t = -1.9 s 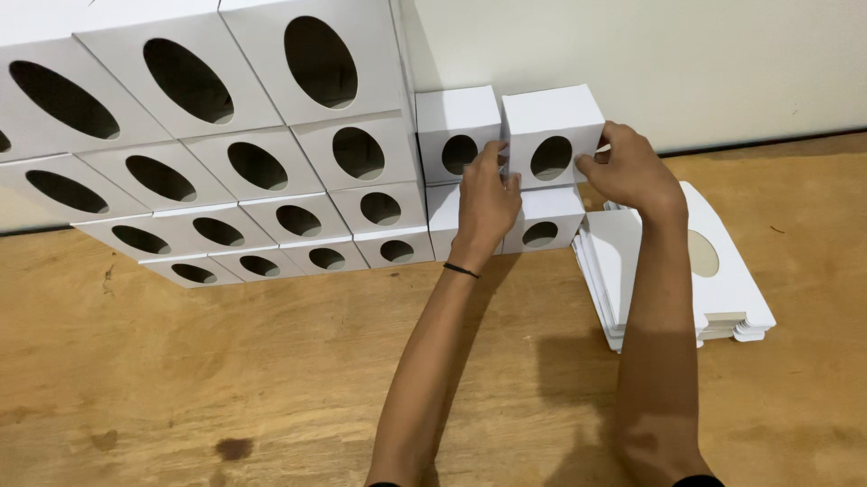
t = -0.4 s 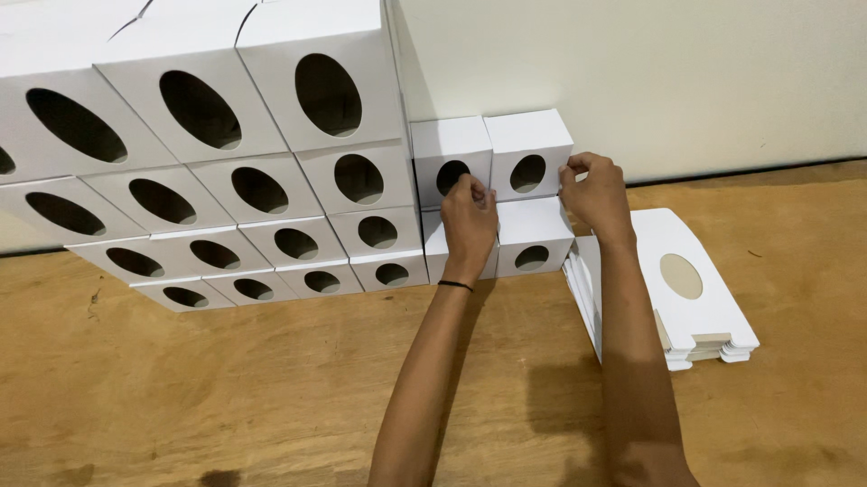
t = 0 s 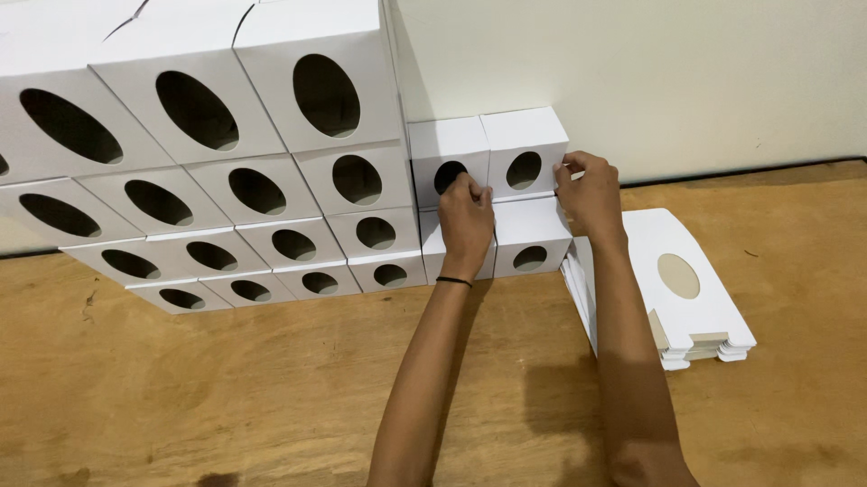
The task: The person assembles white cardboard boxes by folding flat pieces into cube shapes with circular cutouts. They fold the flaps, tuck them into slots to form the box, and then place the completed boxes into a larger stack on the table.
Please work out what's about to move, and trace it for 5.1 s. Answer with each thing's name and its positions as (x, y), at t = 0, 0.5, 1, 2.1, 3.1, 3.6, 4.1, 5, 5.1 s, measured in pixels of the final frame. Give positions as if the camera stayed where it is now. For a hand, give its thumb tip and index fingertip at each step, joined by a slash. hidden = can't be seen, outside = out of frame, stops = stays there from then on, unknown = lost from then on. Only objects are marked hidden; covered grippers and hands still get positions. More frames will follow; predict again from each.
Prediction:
white cardboard box blank: (656, 281) (656, 281) (656, 281) (658, 286) (659, 285) (663, 284) (670, 278) (696, 262) (699, 265)
left hand: (485, 192)/(479, 198) (484, 192)/(479, 196) (493, 188)/(488, 192) (638, 290)/(636, 276) (635, 294)/(612, 252) (640, 293)/(617, 247) (625, 261)/(599, 218) (669, 260)/(661, 270) (683, 278)/(688, 272)
right hand: (559, 169)/(558, 162) (561, 179)/(554, 174) (559, 180)/(576, 156) (641, 294)/(667, 274) (703, 296)/(722, 288) (716, 299)/(722, 294) (734, 288)/(722, 293) (715, 290)/(734, 277) (704, 290)/(724, 267)

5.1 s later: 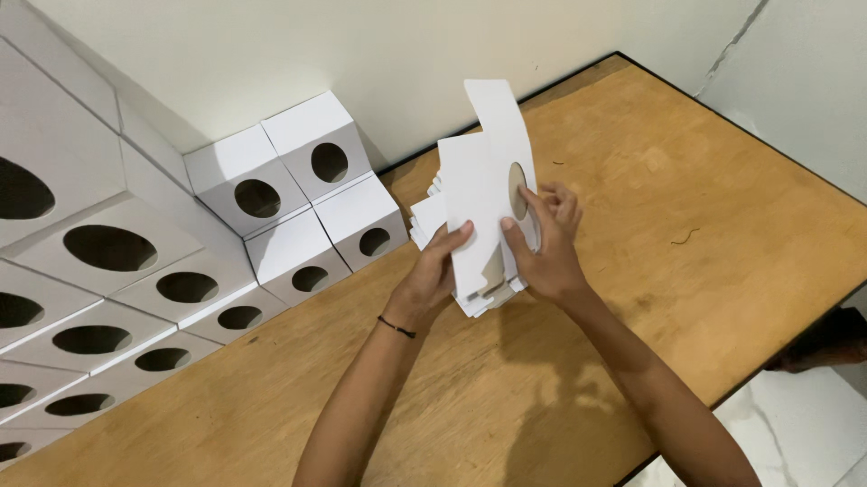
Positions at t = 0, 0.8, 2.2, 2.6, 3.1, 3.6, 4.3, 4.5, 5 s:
white cardboard box blank: (488, 200) (384, 236) (274, 231) (290, 296) (327, 335) (293, 326) (316, 328) (307, 340) (297, 350)
left hand: (479, 217)/(492, 207) (357, 285)/(265, 177) (118, 275)/(169, 313) (228, 284)/(229, 330) (271, 330)/(295, 329) (206, 313)/(226, 322) (236, 314)/(245, 330) (233, 311)/(237, 333) (249, 305)/(257, 322)
right hand: (505, 219)/(519, 191) (408, 237)/(396, 191) (320, 197)/(320, 178) (316, 268)/(309, 178) (325, 265)/(314, 272) (311, 258)/(303, 253) (311, 256)/(328, 259) (301, 284)/(304, 267) (268, 311)/(272, 315)

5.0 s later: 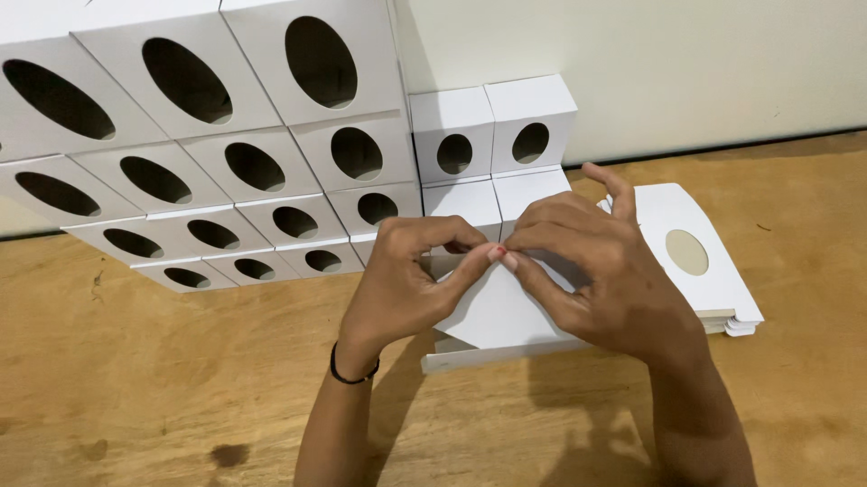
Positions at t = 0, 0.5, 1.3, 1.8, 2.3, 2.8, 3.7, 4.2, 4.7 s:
white cardboard box blank: (522, 304) (513, 296) (501, 294) (492, 302) (495, 302) (499, 302) (509, 300) (516, 301) (529, 285)
left hand: (500, 247)/(491, 265) (502, 258)/(490, 276) (489, 254)/(480, 266) (480, 263)/(465, 277) (478, 261)/(468, 272) (474, 256)/(466, 269) (467, 255)/(459, 266) (460, 248)/(456, 259) (467, 239)/(464, 253)
right hand: (504, 259)/(507, 264) (512, 252)/(509, 263) (515, 249)/(517, 252) (509, 256)/(510, 262) (513, 257)/(514, 263) (521, 251)/(524, 257) (540, 247)/(542, 258) (556, 249)/(557, 260) (574, 228)/(573, 240)

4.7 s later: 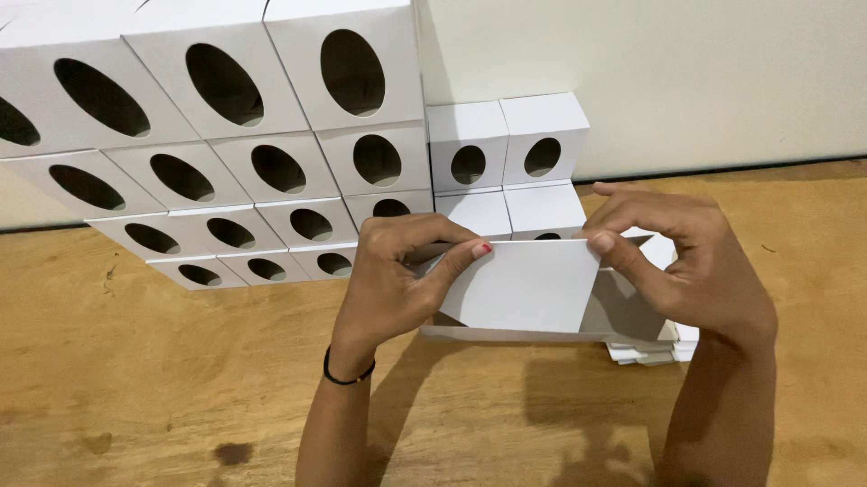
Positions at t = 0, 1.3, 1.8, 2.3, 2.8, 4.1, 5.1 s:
white cardboard box blank: (546, 289) (606, 186) (561, 252) (565, 318) (551, 292) (526, 286) (552, 286)
left hand: (488, 242)/(483, 257) (448, 191)/(464, 192) (459, 262)/(434, 325) (528, 267)/(528, 254) (504, 261)/(501, 268) (498, 263)/(494, 272) (521, 250)/(517, 251)
right hand: (591, 237)/(589, 249) (666, 195)/(655, 171) (580, 250)/(562, 230) (529, 305)/(528, 293) (531, 279)/(513, 270) (509, 263)/(500, 273) (533, 252)/(527, 259)

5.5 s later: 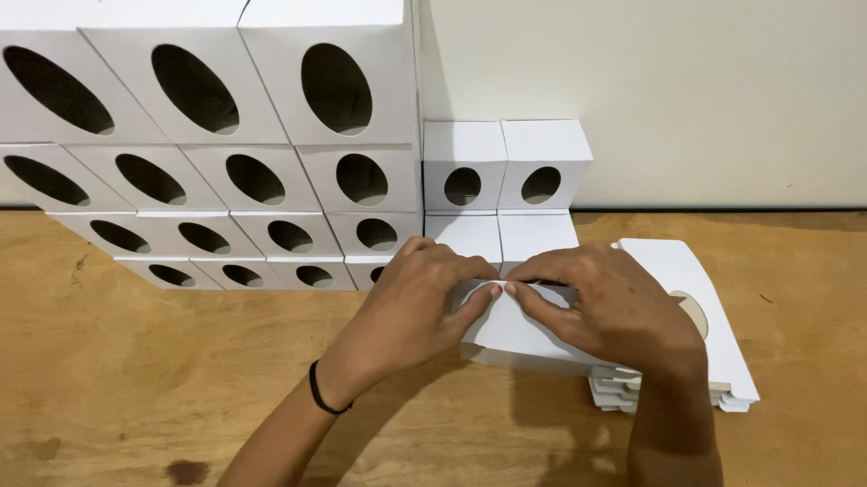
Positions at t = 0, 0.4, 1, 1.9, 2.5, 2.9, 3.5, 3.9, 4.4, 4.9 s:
white cardboard box blank: (526, 329) (520, 320) (506, 334) (503, 363) (509, 354) (502, 344) (496, 345) (496, 342) (505, 353) (483, 355)
left hand: (499, 291)/(498, 279) (497, 284)/(497, 281) (481, 293)/(480, 305) (487, 326)/(483, 338) (484, 324)/(492, 326) (476, 317)/(481, 320) (470, 319)/(465, 336) (457, 315)/(455, 334) (459, 326)/(462, 336) (434, 321)/(433, 330)
right hand: (511, 288)/(502, 296) (510, 287)/(506, 292) (502, 299)/(503, 299) (506, 318)/(509, 321) (513, 315)/(519, 317) (512, 309)/(519, 307) (522, 319)/(528, 328) (533, 315)/(541, 324) (544, 325)/(554, 336) (526, 326)/(552, 341)

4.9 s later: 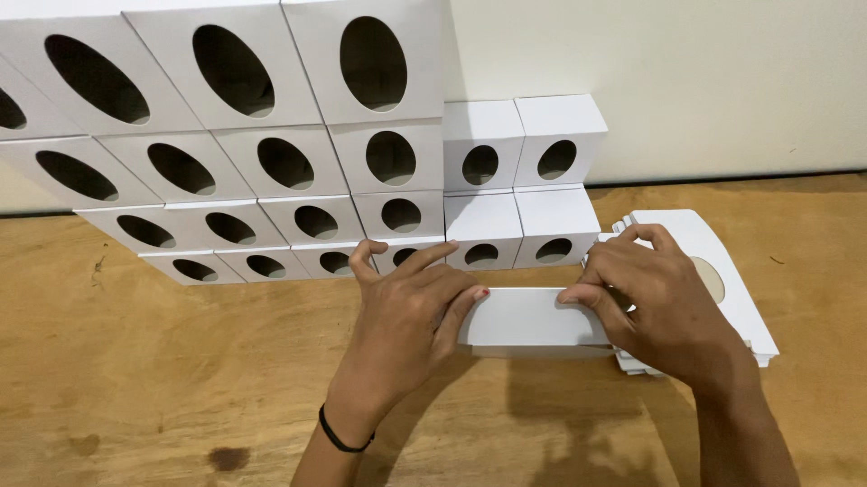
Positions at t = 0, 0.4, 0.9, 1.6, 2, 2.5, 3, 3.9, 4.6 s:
white cardboard box blank: (526, 319) (523, 337) (529, 318) (540, 345) (540, 351) (543, 349) (538, 340) (499, 229) (528, 261)
left hand: (478, 288)/(475, 298) (503, 307)/(488, 296) (532, 331)/(504, 273) (543, 389)/(536, 265) (539, 400)/(533, 272) (531, 415)/(537, 260) (522, 350)/(522, 305) (384, 240)/(397, 252) (528, 362)/(480, 226)
right hand: (565, 290)/(591, 302) (542, 295)/(562, 306) (559, 269)/(569, 281) (573, 262)/(587, 303) (570, 267)/(602, 306) (576, 261)/(595, 301) (576, 289)/(585, 304) (583, 276)/(569, 211) (564, 302)/(546, 240)

